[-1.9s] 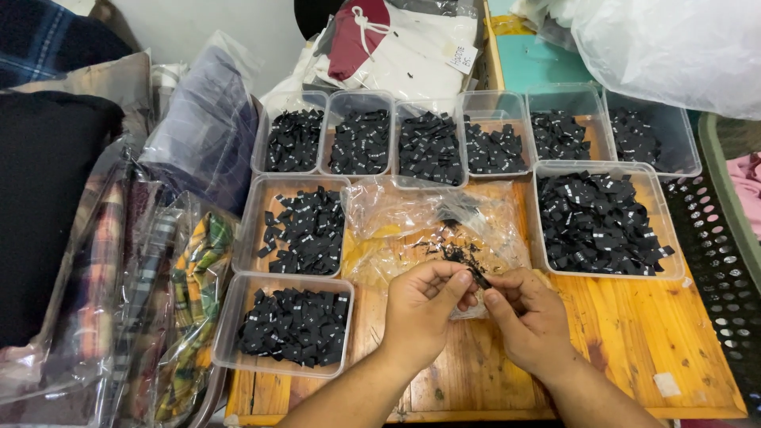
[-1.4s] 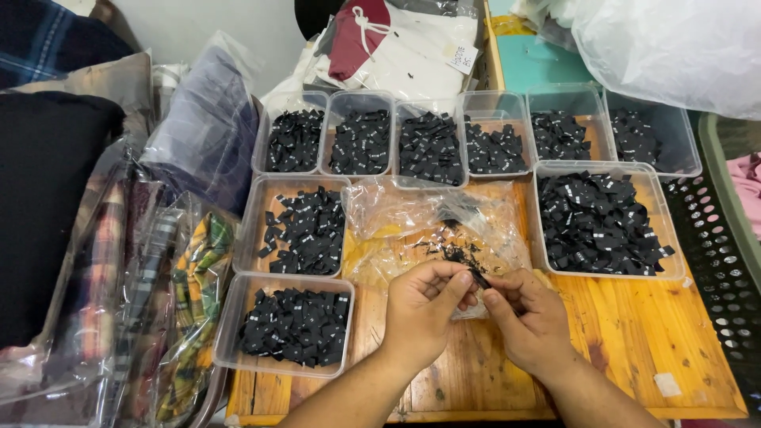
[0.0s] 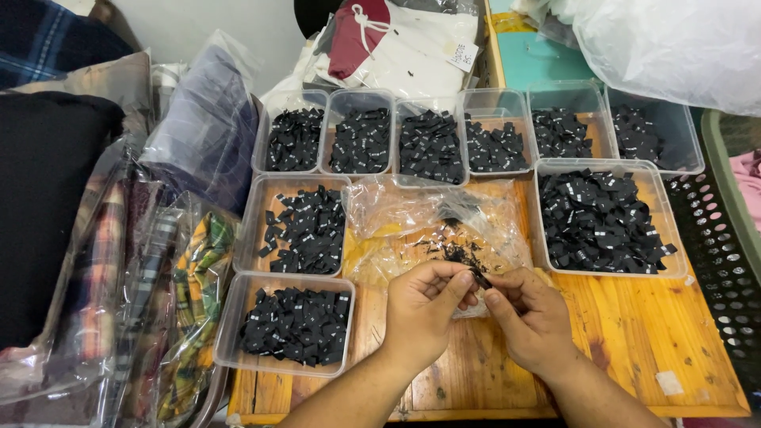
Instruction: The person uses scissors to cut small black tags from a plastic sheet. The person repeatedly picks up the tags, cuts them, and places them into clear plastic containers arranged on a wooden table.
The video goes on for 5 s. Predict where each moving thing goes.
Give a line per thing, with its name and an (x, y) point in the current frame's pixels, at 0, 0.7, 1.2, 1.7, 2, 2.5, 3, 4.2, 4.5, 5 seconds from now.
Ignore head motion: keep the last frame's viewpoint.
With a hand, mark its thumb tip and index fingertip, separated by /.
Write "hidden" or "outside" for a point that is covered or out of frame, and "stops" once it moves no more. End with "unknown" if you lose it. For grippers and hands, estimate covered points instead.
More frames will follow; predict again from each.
small black thread snips: (486, 284) (486, 282) (487, 283) (499, 280) (526, 278) (509, 268) (592, 240) (697, 164) (638, 212) (628, 229)
small black tag: (471, 272) (471, 272) (473, 272) (474, 270) (470, 270) (470, 274) (543, 232) hidden hidden hidden
left hand: (469, 276)/(473, 277) (468, 276)/(473, 278) (470, 277)/(474, 278) (467, 276)/(473, 270) (458, 274)/(475, 264) (451, 281)/(478, 265) (468, 284)/(459, 267) (466, 280)/(469, 257) stops
right hand: (490, 296)/(486, 283) (493, 293)/(491, 285) (491, 293)/(489, 286) (504, 289)/(498, 276) (503, 277)/(497, 273) (480, 273)/(482, 259) (567, 225)/(570, 226) (663, 159)/(648, 158) (615, 224)/(617, 220) (602, 236)/(604, 235)

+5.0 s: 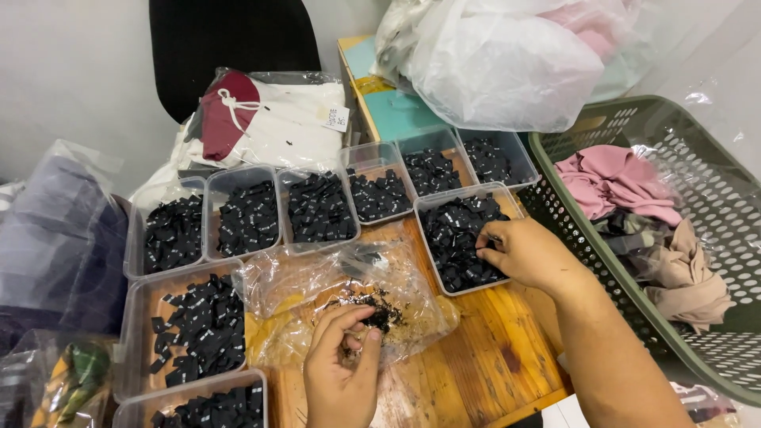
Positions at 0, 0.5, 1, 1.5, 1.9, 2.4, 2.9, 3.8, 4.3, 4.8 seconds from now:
small black thread snips: (496, 243) (485, 250) (412, 322) (427, 315) (427, 315) (421, 317) (392, 325) stops
small black tag: (480, 250) (454, 254) (376, 317) (380, 317) (383, 321) (381, 318) (365, 319) (369, 324) stops
left hand: (374, 333)/(375, 309) (377, 330)/(380, 313) (378, 325)/(380, 307) (373, 325)/(369, 318) (380, 330)/(373, 319) (374, 328)/(375, 317) (363, 326)/(364, 319) stops
right hand: (480, 253)/(481, 252) (462, 263)/(455, 260) (386, 325)/(374, 314) (392, 322)/(387, 314) (394, 323)/(389, 320) (399, 322)/(388, 312) (395, 337)/(393, 319) (394, 336)/(396, 327) (393, 335)/(395, 328) (389, 332)/(393, 331)

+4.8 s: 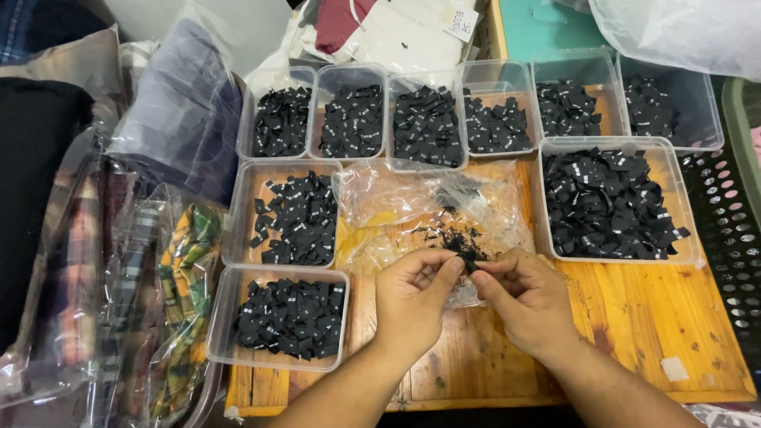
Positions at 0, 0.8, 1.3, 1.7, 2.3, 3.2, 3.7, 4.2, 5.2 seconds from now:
small black thread snips: (477, 270) (482, 271) (480, 273) (477, 270) (483, 274) (489, 273) (495, 270) (489, 271) (482, 275)
small black tag: (464, 260) (463, 258) (461, 257) (462, 258) (468, 265) (467, 260) (447, 260) (463, 257) (455, 257)
left hand: (460, 262)/(461, 259) (459, 262)/(462, 261) (458, 261)/(459, 257) (456, 262)/(458, 257) (465, 270)/(467, 263) (460, 264)/(463, 251) (452, 264)/(442, 254) (456, 263)/(452, 255) (450, 262)/(439, 249)
right hand: (477, 276)/(481, 277) (483, 281)/(487, 272) (479, 281)/(483, 272) (482, 278)/(487, 272) (485, 284)/(487, 276) (488, 284)/(490, 266) (497, 278)/(491, 260) (497, 276)/(485, 265) (480, 281)/(485, 273)

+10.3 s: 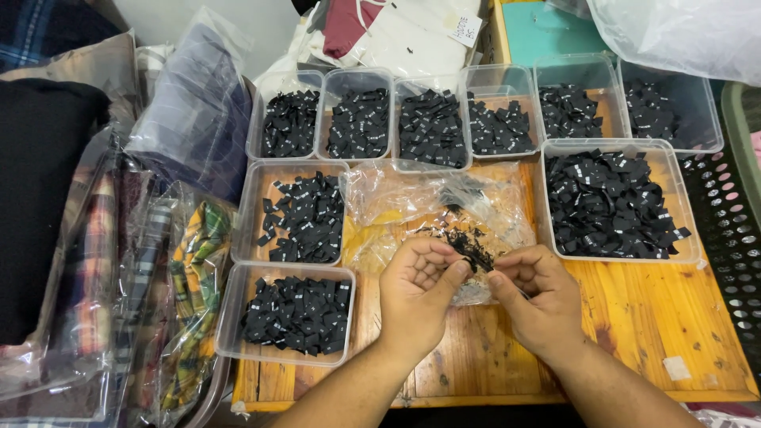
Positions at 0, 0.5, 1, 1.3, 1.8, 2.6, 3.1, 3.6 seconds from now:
left hand: (465, 266)/(452, 254) (455, 259)/(444, 245) (463, 265)/(450, 250) (466, 268)/(453, 249) (465, 266)/(454, 248) (467, 269)/(454, 248) (457, 261)/(452, 244) (448, 254)/(454, 234)
right hand: (491, 277)/(500, 267) (492, 278)/(499, 266) (489, 280)/(495, 271) (489, 281)/(496, 273) (489, 280)/(500, 268) (488, 281)/(499, 263) (486, 285)/(499, 258) (499, 274)/(480, 257)

